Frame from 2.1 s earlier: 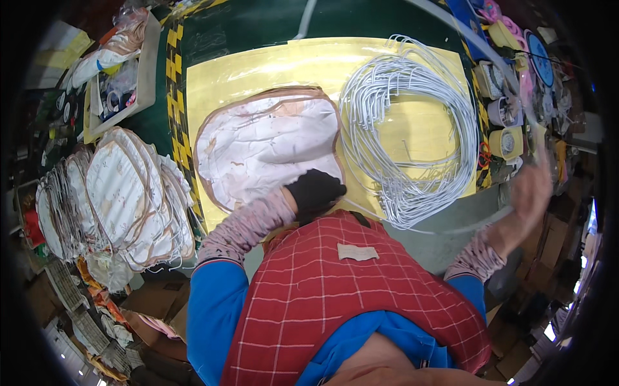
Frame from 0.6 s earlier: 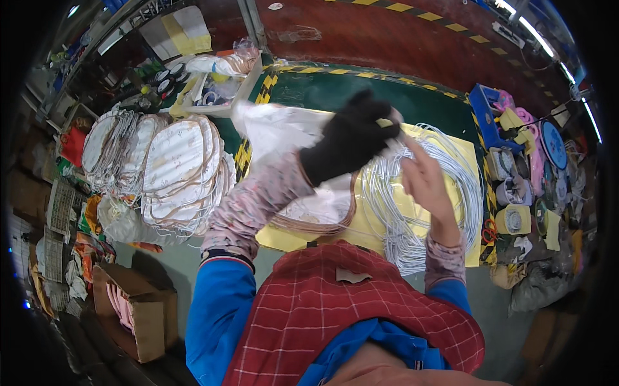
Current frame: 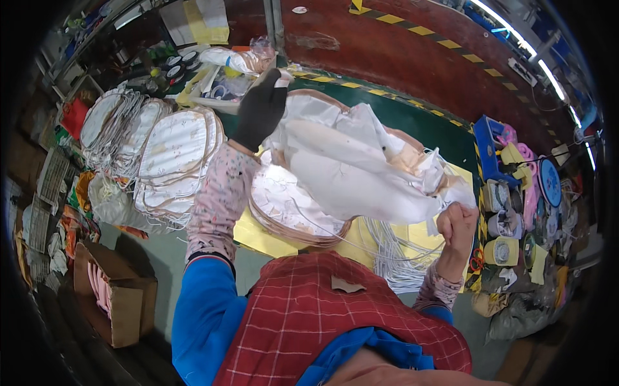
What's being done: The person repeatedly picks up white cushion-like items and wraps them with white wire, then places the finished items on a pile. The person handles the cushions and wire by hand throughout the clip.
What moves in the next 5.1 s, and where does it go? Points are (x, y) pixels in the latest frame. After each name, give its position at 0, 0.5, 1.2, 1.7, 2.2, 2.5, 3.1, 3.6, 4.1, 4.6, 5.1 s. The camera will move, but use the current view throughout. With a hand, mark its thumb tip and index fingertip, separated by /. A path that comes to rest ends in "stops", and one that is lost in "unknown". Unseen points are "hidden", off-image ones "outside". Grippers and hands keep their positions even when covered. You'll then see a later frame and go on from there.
white fabric cover with brown trim: (353, 166) (316, 176) (169, 105) (171, 157) stops
white fabric cover with brown trim: (290, 207) (290, 207) (290, 207) (290, 207) (290, 207) (290, 207) (290, 207) (338, 174) (339, 139) (321, 158) (322, 161)
bent white wire: hidden hidden hidden (488, 267) (491, 200) (450, 177) (462, 200) (469, 227) (469, 202) (469, 204) (466, 212)
left hand: (317, 108)/(323, 96) (266, 160)/(272, 154) (173, 136)/(164, 128) (322, 198)/(327, 184) (364, 268)/(372, 263) (338, 199)/(345, 196) (344, 140)/(349, 136) (351, 141)/(351, 140) (315, 116)/(316, 113) (301, 121)/(305, 116) (303, 126)/(307, 118)
right hand: (430, 199)/(423, 202) (382, 183)/(379, 171) (463, 256)/(465, 255) (480, 278)/(479, 274) (487, 219)/(473, 196) (452, 190)/(450, 181) (466, 219)/(461, 205) (472, 248)/(468, 233) (471, 228)/(464, 211) (473, 231)/(466, 213) (470, 237)/(463, 220)

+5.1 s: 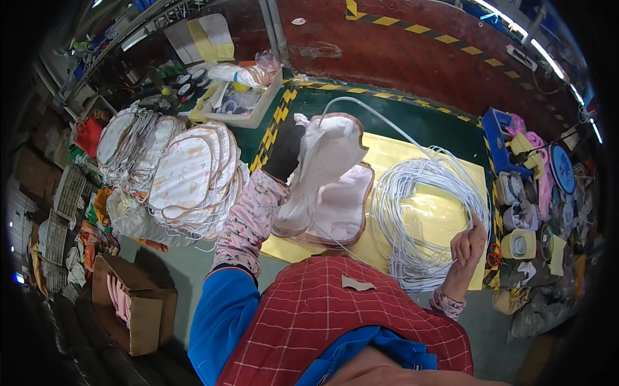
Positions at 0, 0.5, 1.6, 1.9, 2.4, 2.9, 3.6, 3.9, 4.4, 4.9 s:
white fabric cover with brown trim: (319, 164) (292, 153) (306, 178) (305, 125) (185, 112) (191, 167) stops
white fabric cover with brown trim: (342, 207) (342, 207) (342, 207) (342, 207) (342, 207) (342, 207) (342, 207) (324, 191) (331, 153) (306, 174)
bent white wire: (471, 205) (411, 165) hidden hidden hidden hidden hidden hidden hidden hidden
bent white wire: hidden hidden hidden hidden hidden (511, 239) (450, 147) (450, 179) (478, 198) (459, 196)
left hand: (305, 135)/(308, 126) (382, 153)/(390, 141) (260, 167)/(257, 166) (226, 150)/(230, 143) (203, 135)/(198, 128) (371, 227)/(377, 217) (336, 229)/(347, 224) (354, 174)/(359, 168) (331, 155)/(343, 131) (321, 121)/(323, 117)
right hand: (477, 229)/(469, 212) (425, 180)/(413, 160) (372, 158)/(369, 159) (389, 171)/(369, 183) (479, 265)/(478, 266) (506, 250)/(502, 240) (458, 162)/(451, 153) (453, 195)/(452, 184) (479, 219)/(475, 203) (467, 216)/(459, 198)

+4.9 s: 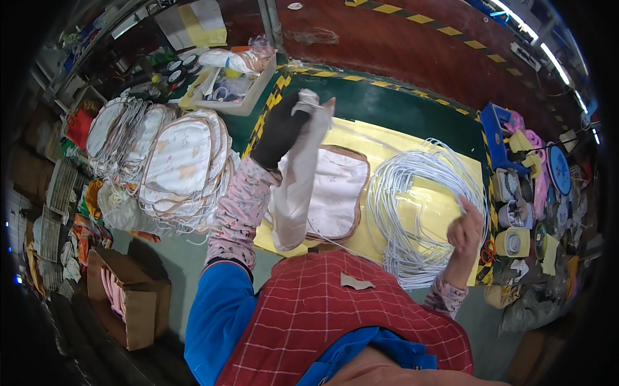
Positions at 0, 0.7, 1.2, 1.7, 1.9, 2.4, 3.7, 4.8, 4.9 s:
white fabric cover with brown trim: (300, 174) (359, 168) (331, 167) (313, 121) (308, 130) (190, 139) (183, 156) stops
white fabric cover with brown trim: (337, 193) (337, 193) (337, 193) (337, 193) (337, 193) (337, 193) (316, 188) (291, 167) (312, 155)
bent white wire: hidden hidden hidden hidden hidden hidden (437, 192) (402, 157) hidden
left hand: (315, 113)/(318, 108) (320, 118)/(320, 104) (330, 144)/(331, 130) (230, 142)/(235, 135) (213, 138)/(213, 133) (198, 157)/(194, 147) (350, 166)/(352, 162) (378, 161)/(378, 154) (364, 151)/(366, 140)
right hand: (466, 216)/(458, 198) (436, 204)/(437, 208) (386, 191)/(381, 188) (401, 147)/(382, 166) (390, 185)/(375, 185) (469, 253)/(470, 256) (435, 202)/(437, 183) (414, 187)/(405, 166) (429, 189)/(420, 167)

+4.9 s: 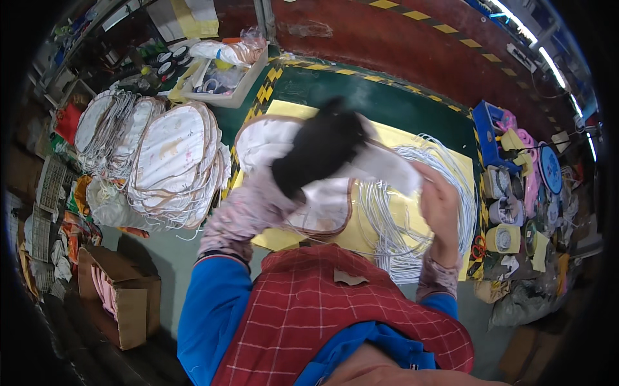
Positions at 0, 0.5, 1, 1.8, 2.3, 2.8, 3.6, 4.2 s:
white fabric cover with brown trim: (309, 150) (344, 161) (336, 154) (213, 89) (174, 148) stops
white fabric cover with brown trim: (319, 207) (319, 207) (319, 207) (319, 207) (319, 207) (319, 207) (317, 170) (332, 160)
bent white wire: hidden hidden hidden hidden (485, 238) (484, 173) (435, 184) (465, 215)
left hand: (362, 147)/(364, 135) (303, 113)/(305, 98) (305, 137)/(307, 109) (188, 132)/(185, 127) (253, 162)/(256, 149) (378, 243)/(389, 228) (337, 147)/(340, 144) (340, 118)/(341, 118)
right hand: (427, 186)/(418, 164) (414, 195)/(408, 179) (386, 203)/(394, 180) (441, 212)/(442, 207) (479, 240)/(478, 239) (483, 185)/(466, 174) (438, 201)/(435, 184) (466, 234)/(464, 216)

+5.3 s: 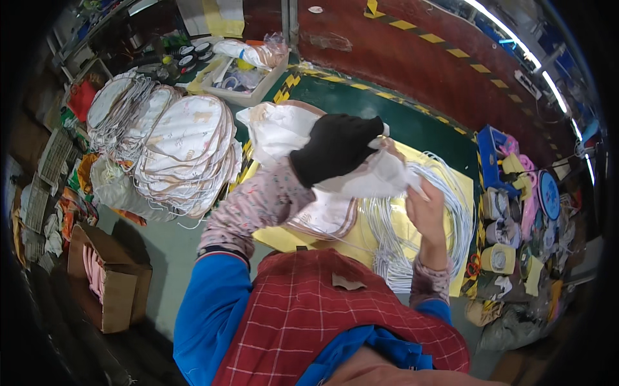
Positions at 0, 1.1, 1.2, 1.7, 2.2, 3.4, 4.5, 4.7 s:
white fabric cover with brown trim: (334, 159) (309, 113) (308, 112) (180, 78) (187, 125) stops
white fabric cover with brown trim: (324, 214) (324, 214) (324, 214) (324, 214) (324, 214) (319, 173) (320, 142) (313, 142)
bent white wire: hidden hidden hidden hidden (475, 258) (467, 200) (454, 200) (412, 162)
left hand: (360, 137)/(364, 121) (242, 142)/(244, 132) (239, 139)/(240, 129) (181, 112)/(176, 100) (351, 215)/(358, 202) (348, 169)/(353, 165) (313, 105)/(318, 99) (391, 161)/(397, 153)
right hand: (412, 188)/(403, 179) (402, 156)/(381, 162) (387, 176)/(371, 178) (452, 266)/(454, 267) (470, 260)/(471, 261) (469, 207)/(472, 200) (460, 218)/(448, 200) (413, 184)/(402, 167)

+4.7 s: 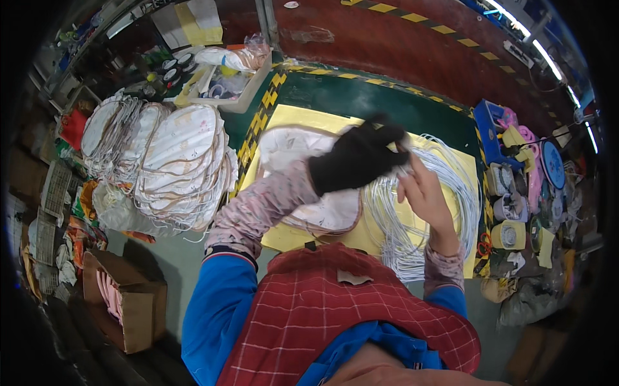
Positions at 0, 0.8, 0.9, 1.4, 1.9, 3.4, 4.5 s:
white fabric cover with brown trim: (295, 154) (352, 151) (355, 148) (308, 144) (187, 86) (185, 143) (185, 143)
white fabric cover with brown trim: (329, 210) (329, 210) (329, 210) (329, 210) (329, 210) (329, 210) (324, 173)
bent white wire: hidden hidden hidden hidden hidden (467, 219) (461, 176)
left hand: (386, 157)/(391, 148) (345, 124)/(351, 105) (314, 114)/(319, 97) (238, 158)/(244, 145) (182, 138)/(176, 128) (381, 254)/(394, 243) (350, 158)/(354, 155)
right hand: (412, 177)/(399, 161) (426, 187)/(424, 193) (428, 188)/(424, 190) (390, 133)/(373, 150) (466, 233)/(466, 231) (474, 221)/(463, 213) (465, 189)/(462, 179)

